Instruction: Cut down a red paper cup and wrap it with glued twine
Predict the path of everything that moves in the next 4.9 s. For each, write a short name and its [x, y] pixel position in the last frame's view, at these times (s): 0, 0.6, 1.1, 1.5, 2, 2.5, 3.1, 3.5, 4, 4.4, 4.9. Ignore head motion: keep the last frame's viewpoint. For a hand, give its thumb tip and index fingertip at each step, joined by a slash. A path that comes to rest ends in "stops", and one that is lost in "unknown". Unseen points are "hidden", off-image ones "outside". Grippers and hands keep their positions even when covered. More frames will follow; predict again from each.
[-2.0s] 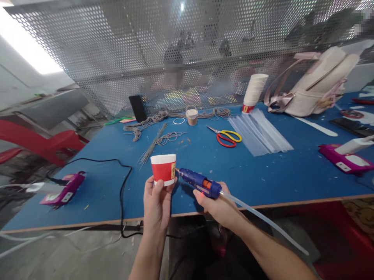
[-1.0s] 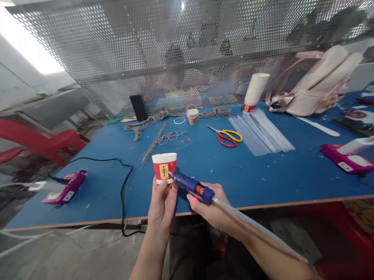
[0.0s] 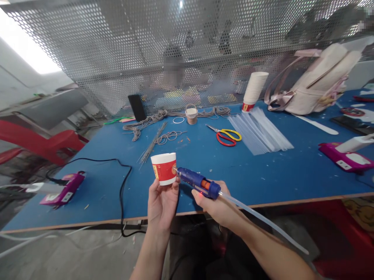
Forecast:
left hand: [161, 176]/[164, 166] [161, 177]/[166, 167] [163, 177]/[163, 164] [163, 177]/[164, 165] [160, 178]/[165, 165] [160, 178]/[166, 166] [160, 178]/[169, 167] [162, 177]/[166, 169] [160, 176]/[168, 165] [165, 175]/[161, 173] [170, 178]/[152, 177]

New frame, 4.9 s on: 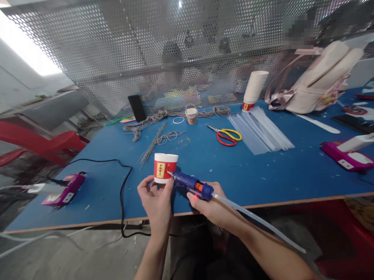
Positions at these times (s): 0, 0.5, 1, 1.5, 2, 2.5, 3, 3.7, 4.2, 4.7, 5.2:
left hand: [171, 178]/[152, 178] [174, 184]/[164, 179] [171, 187]/[166, 183] [169, 184]/[164, 180] [171, 182]/[155, 179] [164, 177]/[154, 177] [157, 174]/[156, 173] [159, 173]/[161, 167] [156, 174]/[161, 166] [157, 175]/[160, 164] [162, 175]/[161, 166]

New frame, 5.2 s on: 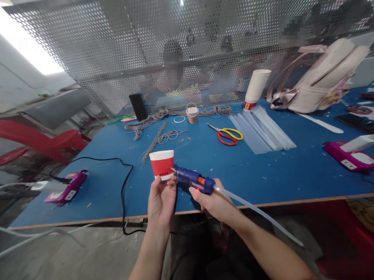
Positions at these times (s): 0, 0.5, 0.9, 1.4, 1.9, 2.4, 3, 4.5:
blue hot glue gun: [195, 180] [194, 180] [195, 179] [196, 178] [198, 179] [199, 175] [194, 181] [200, 173]
left hand: [162, 174]/[162, 165] [159, 175]/[163, 165] [158, 174]/[165, 165] [159, 174]/[166, 163] [160, 173]/[165, 161] [159, 174]/[164, 163] [161, 172]/[160, 160] [157, 176]/[168, 170]
right hand: [191, 190]/[202, 197] [190, 190]/[201, 198] [192, 190]/[205, 203] [191, 189]/[205, 203] [193, 189]/[206, 206] [193, 186]/[203, 200] [190, 192]/[201, 202] [194, 184]/[202, 198]

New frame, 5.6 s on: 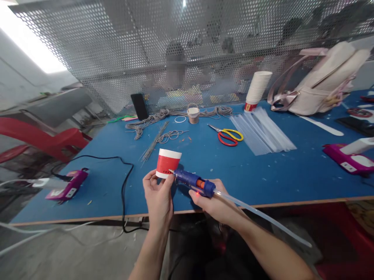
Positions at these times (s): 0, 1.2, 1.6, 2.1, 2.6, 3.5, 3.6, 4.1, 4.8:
red and white cut-down paper cup: [168, 163] [168, 163] [168, 165] [171, 167] [169, 165] [163, 163] [163, 163] [163, 164] [160, 164]
left hand: [172, 174]/[156, 172] [165, 182]/[174, 177] [164, 182]/[171, 182] [166, 183]/[172, 185] [162, 183]/[174, 185] [165, 178]/[159, 175] [166, 178]/[158, 175] [168, 178]/[155, 174] [168, 178]/[148, 175]

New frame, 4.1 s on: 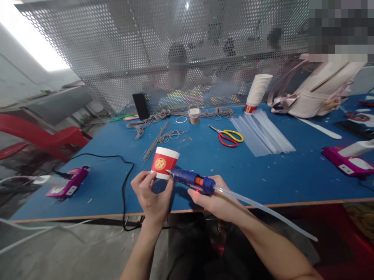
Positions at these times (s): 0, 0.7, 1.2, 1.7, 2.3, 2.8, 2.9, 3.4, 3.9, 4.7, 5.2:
red and white cut-down paper cup: [165, 163] [161, 163] [157, 162] [122, 179] [68, 225] [79, 214] [83, 211] [99, 197] [126, 179] [185, 156] [192, 149]
blue hot glue gun: [193, 180] [195, 181] [203, 173] [175, 134] [99, 134] [114, 147] [113, 147] [113, 148] [119, 149] stops
loose length of twine: [171, 136] [171, 136] [171, 136] [171, 136] [171, 136] [171, 136] [171, 136] [171, 136] [182, 134] [202, 131] [231, 136]
left hand: [169, 177]/[157, 172] [169, 177]/[150, 174] [158, 171]/[149, 171] [121, 193]/[115, 190] [61, 250]/[68, 230] [74, 231]/[78, 218] [80, 225]/[83, 214] [96, 210]/[96, 203] [123, 190]/[119, 186] [191, 164]/[174, 159] [198, 160]/[182, 150]
right hand: [191, 192]/[205, 198] [192, 192]/[205, 198] [196, 183]/[198, 194] [175, 144]/[181, 144] [104, 138]/[110, 128] [119, 152]/[123, 145] [118, 152]/[122, 146] [112, 153]/[121, 147] unknown

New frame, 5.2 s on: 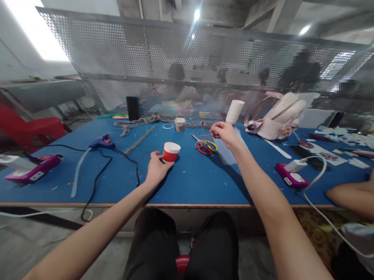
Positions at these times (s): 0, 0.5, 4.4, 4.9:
loose length of twine: [204, 145] [201, 147] [209, 161] [191, 173]
right hand: [210, 129]/[213, 129] [208, 135]/[208, 134] [216, 139]/[212, 137] [184, 160]/[180, 157]

